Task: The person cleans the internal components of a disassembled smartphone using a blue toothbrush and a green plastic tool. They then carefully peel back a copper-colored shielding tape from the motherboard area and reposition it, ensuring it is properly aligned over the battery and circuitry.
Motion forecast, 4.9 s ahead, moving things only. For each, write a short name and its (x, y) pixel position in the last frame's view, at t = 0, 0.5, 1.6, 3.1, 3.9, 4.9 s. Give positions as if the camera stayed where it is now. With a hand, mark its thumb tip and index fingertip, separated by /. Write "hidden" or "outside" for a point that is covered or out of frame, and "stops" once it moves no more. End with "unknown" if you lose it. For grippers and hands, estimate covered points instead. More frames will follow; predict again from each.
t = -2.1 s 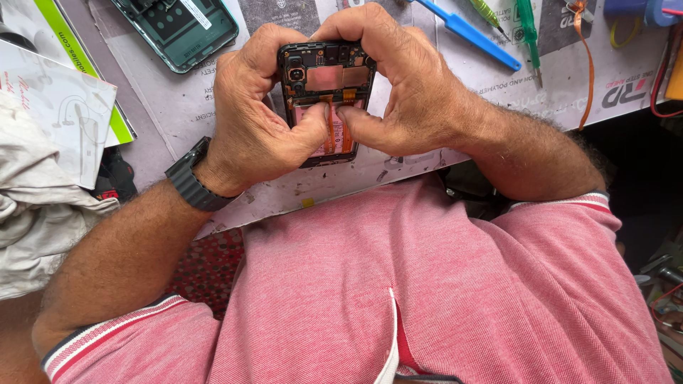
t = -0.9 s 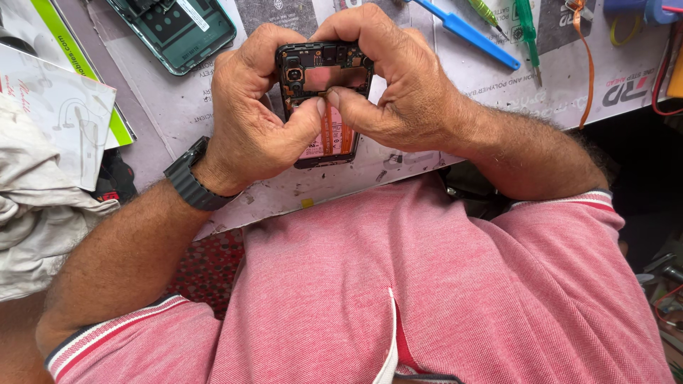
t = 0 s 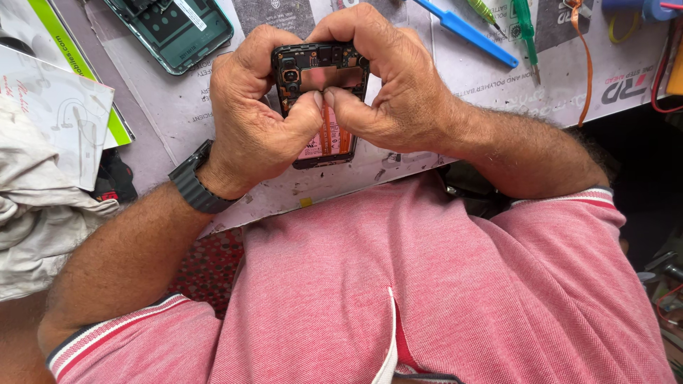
opened smartphone with exposed battery and motherboard: (321, 103) (321, 104) (318, 99) (312, 96) (296, 89) (296, 94)
left hand: (314, 91)/(305, 77) (314, 87)/(304, 78) (297, 99)/(299, 67) (295, 86)/(290, 63) (290, 76)/(276, 39) (306, 88)/(278, 40)
right hand: (338, 93)/(326, 46) (330, 92)/(325, 48) (339, 87)/(325, 40) (324, 87)/(319, 38) (333, 96)/(314, 24) (327, 109)/(313, 35)

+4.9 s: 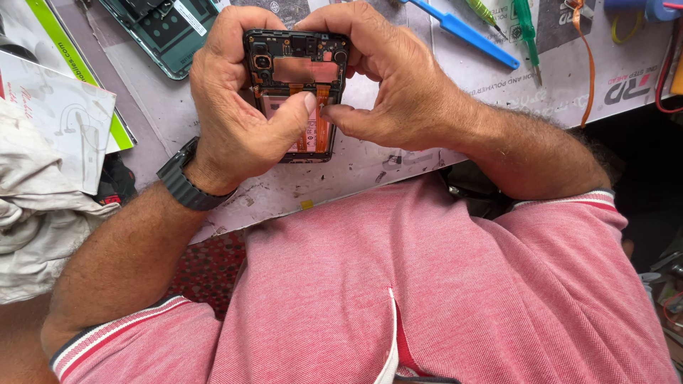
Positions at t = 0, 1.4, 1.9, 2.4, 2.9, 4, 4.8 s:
left hand: (306, 90)/(277, 43) (312, 84)/(280, 50) (313, 83)/(284, 50) (311, 81)/(285, 50) (311, 78)/(286, 48) (316, 77)/(287, 47) (322, 81)/(285, 45)
right hand: (327, 111)/(311, 36) (331, 103)/(312, 38) (331, 94)/(312, 36) (336, 92)/(315, 38) (339, 85)/(317, 38) (336, 89)/(320, 40) (355, 90)/(315, 37)

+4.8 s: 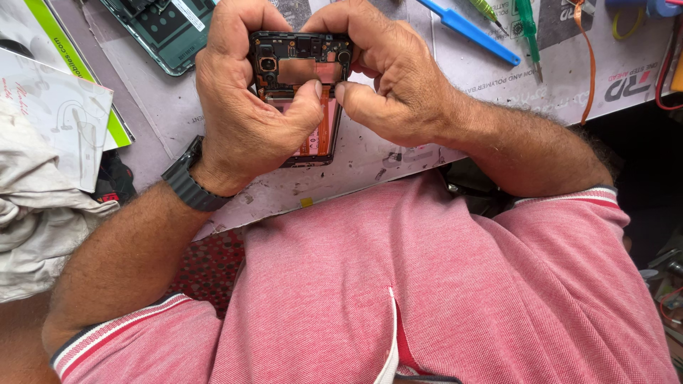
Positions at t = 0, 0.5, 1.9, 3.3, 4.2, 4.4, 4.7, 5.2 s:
opened smartphone with exposed battery and motherboard: (299, 98) (301, 99) (300, 100) (309, 92) (309, 90) (310, 90) (309, 91) (316, 85)
left hand: (319, 76)/(280, 39) (314, 78)/(282, 38) (318, 80)/(279, 43) (304, 76)/(275, 21) (300, 75)/(266, 8) (305, 74)/(270, 10) (307, 63)/outside (322, 48)/outside
right hand: (352, 86)/(311, 32) (328, 84)/(315, 39) (321, 87)/(311, 39) (334, 72)/(311, 27) (340, 70)/(310, 20) (330, 67)/(313, 25) (327, 64)/(310, 14) (333, 51)/outside

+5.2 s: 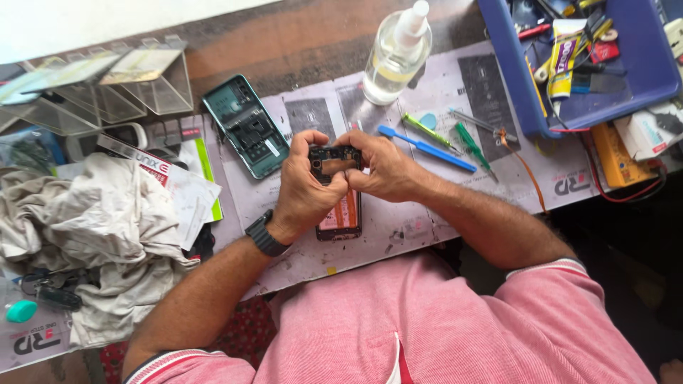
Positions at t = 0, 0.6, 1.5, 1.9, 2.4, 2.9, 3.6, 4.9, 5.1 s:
opened smartphone with exposed battery and motherboard: (337, 191) (339, 190) (338, 187) (337, 197) (339, 197) (336, 198) (339, 197) (351, 191) (351, 191)
left hand: (341, 171)/(325, 139) (344, 173)/(326, 137) (332, 180)/(323, 153) (332, 183)/(325, 158) (335, 183)/(324, 155) (336, 183)/(320, 153) (332, 188)/(320, 151) (335, 187)/(332, 170) (336, 187)/(332, 170)
right hand: (347, 173)/(332, 149) (352, 172)/(339, 151) (354, 175)/(338, 152) (354, 182)/(335, 164) (353, 185)/(331, 165) (347, 186)/(335, 168) (347, 189)/(338, 167) (362, 179)/(349, 164) (364, 179)/(348, 164)

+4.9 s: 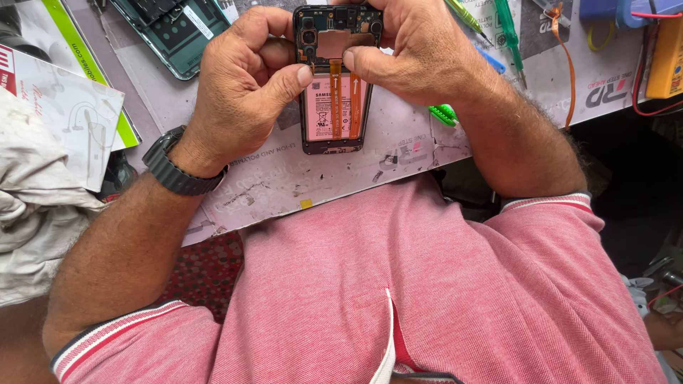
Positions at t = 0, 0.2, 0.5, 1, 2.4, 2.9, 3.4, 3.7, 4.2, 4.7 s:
opened smartphone with exposed battery and motherboard: (336, 79) (337, 79) (336, 80) (334, 82) (332, 91) (331, 91) (329, 94) (330, 96) stops
left hand: (311, 73)/(306, 40) (313, 73)/(306, 40) (310, 70)/(305, 39) (312, 70)/(302, 45) (308, 73)/(299, 56) stops
right hand: (353, 58)/(333, 31) (355, 58)/(331, 29) (355, 60)/(336, 36) (345, 65)/(331, 31) (341, 71)/(341, 38) (333, 73)/(342, 39) (335, 75)/(339, 40) (340, 75)/(340, 52) (331, 82)/(343, 46) (338, 81)/(339, 54)

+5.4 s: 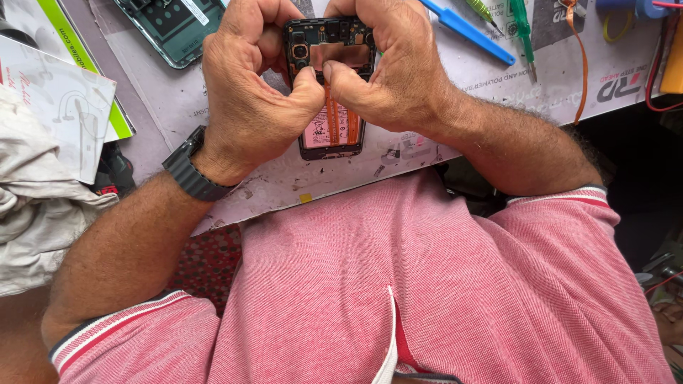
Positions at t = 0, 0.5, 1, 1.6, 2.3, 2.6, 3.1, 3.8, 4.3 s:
opened smartphone with exposed battery and motherboard: (330, 87) (330, 87) (336, 89) (348, 83) (337, 88) stops
left hand: (311, 67)/(297, 27) (309, 64)/(296, 27) (306, 73)/(298, 29) (323, 62)/(319, 12) (308, 71)/(298, 29) (305, 68)/(302, 39) (306, 76)/(317, 44) (306, 73)/(316, 56) (308, 71)/(316, 59)
right hand: (341, 65)/(341, 38) (337, 71)/(343, 35) (338, 69)/(350, 35) (336, 55)/(355, 16) (347, 64)/(346, 36) stops

